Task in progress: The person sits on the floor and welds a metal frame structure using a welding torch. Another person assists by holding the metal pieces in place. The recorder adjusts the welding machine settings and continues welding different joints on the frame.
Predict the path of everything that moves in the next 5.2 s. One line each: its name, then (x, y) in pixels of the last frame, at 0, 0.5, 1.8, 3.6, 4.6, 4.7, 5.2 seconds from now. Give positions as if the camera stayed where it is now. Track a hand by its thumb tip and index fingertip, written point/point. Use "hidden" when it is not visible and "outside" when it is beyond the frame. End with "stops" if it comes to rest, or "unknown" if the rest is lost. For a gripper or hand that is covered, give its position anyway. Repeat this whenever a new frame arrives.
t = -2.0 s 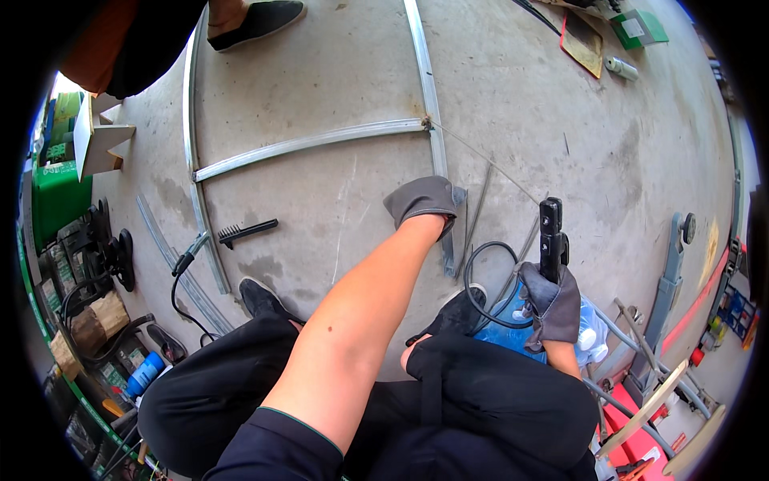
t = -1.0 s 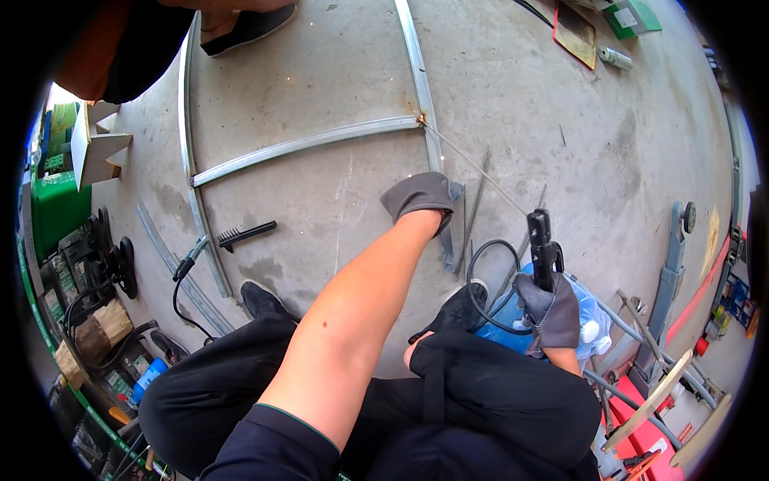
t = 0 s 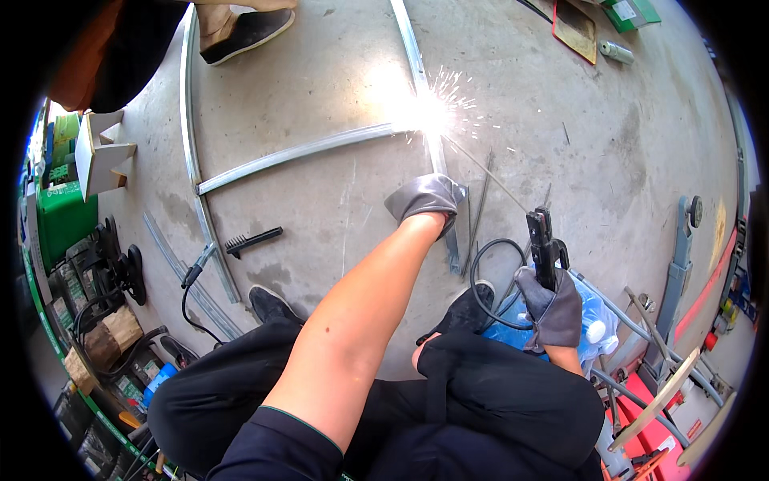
black welding electrode holder with rod: (542, 247) (562, 245) (546, 245) hidden hidden hidden (588, 181)
left hand: (456, 189)/(440, 193) (458, 190)/(439, 193) (455, 190)/(437, 194) (286, 422)/(298, 424) (300, 422)/(304, 423) (302, 422)/(306, 423) (248, 370)/(244, 365)
right hand: (525, 274)/(533, 285) (530, 277)/(526, 288) (527, 275)/(526, 281) (353, 138)/(338, 95) (430, 68)/(416, 50) (425, 77)/(414, 57) (573, 167)/(550, 165)

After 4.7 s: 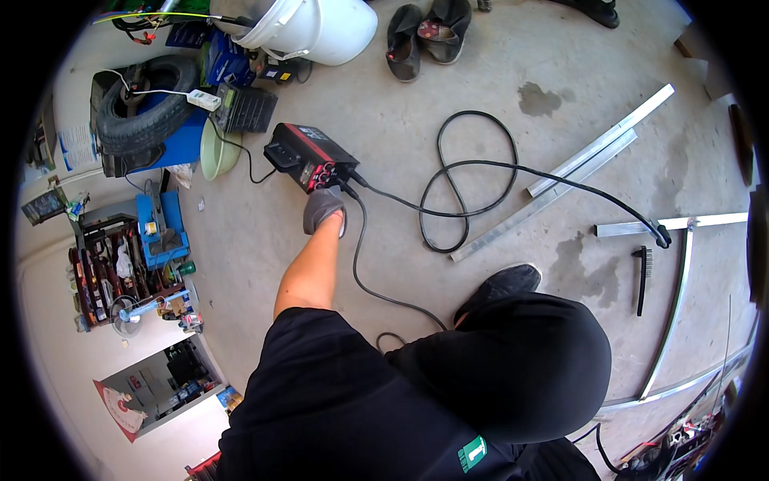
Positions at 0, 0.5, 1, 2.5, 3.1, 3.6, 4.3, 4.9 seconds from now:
black welding electrode holder with rod: hidden outside (571, 460) (563, 456) (561, 450) (560, 461) (564, 457) (567, 478)
left hand: (331, 197)/(329, 200) (534, 254)/(526, 230) (598, 404)/(600, 385) (596, 400)/(596, 381) (595, 398)/(596, 379) (594, 397)/(595, 380) (595, 399)/(594, 382) (587, 401)/(585, 390)
right hand: (656, 455)/(664, 441) (607, 480)/(607, 466) (563, 450)/(556, 452) (557, 446)/(549, 447) (554, 446)/(545, 446) (555, 451)/(548, 448) (557, 446)/(551, 446) (562, 466)/(558, 457)

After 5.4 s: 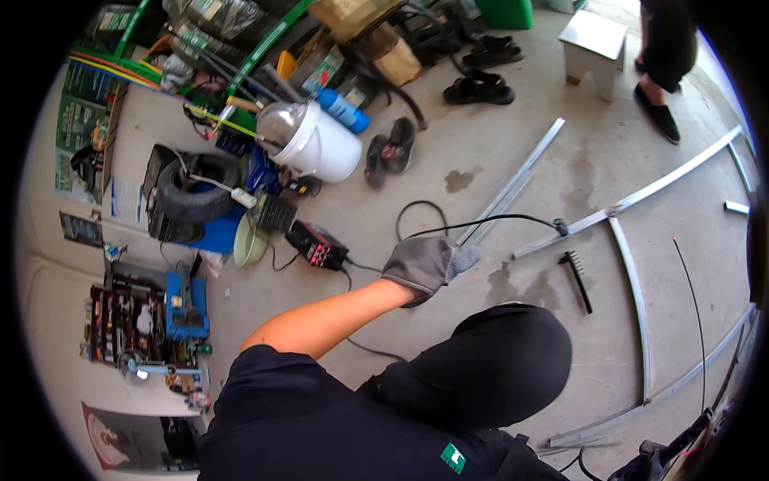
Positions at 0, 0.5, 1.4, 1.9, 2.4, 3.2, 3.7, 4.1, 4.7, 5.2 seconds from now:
black welding electrode holder with rod: hidden hidden hidden hidden outside outside (560, 479) outside outside outside
left hand: (473, 257)/(445, 265) (318, 282)/(315, 290) (316, 280)/(310, 286) (317, 290)/(311, 297) (496, 276)/(494, 259) (598, 429)/(591, 411) (596, 423)/(589, 408) stops
right hand: (655, 438)/(646, 436) (673, 398)/(663, 407) (666, 389)/(661, 387) (678, 389)/(671, 386) outside (551, 474)/(545, 476) (549, 476)/(540, 479) (557, 480)/(548, 479) (550, 476)/(542, 477) (545, 479)/outside

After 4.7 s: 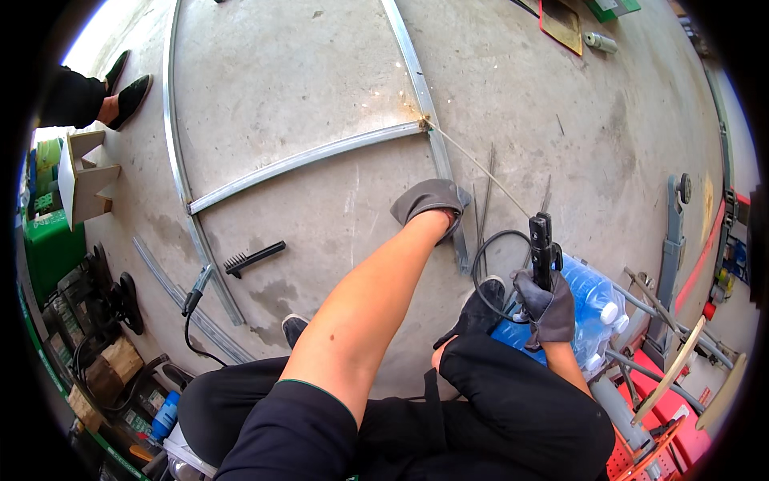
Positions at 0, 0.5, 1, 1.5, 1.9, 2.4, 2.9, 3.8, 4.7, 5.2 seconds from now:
black welding electrode holder with rod: (542, 249) (538, 262) (545, 255) (535, 254) (536, 256) (563, 228) (576, 219) (549, 238) stops
right hand: (521, 274)/(521, 280) (523, 282)/(529, 293) (523, 278)/(525, 281) (522, 274)/(521, 282) (521, 278)/(527, 284) (548, 265)/(534, 266) (551, 256)/(544, 262) (521, 270)/(521, 268) stops

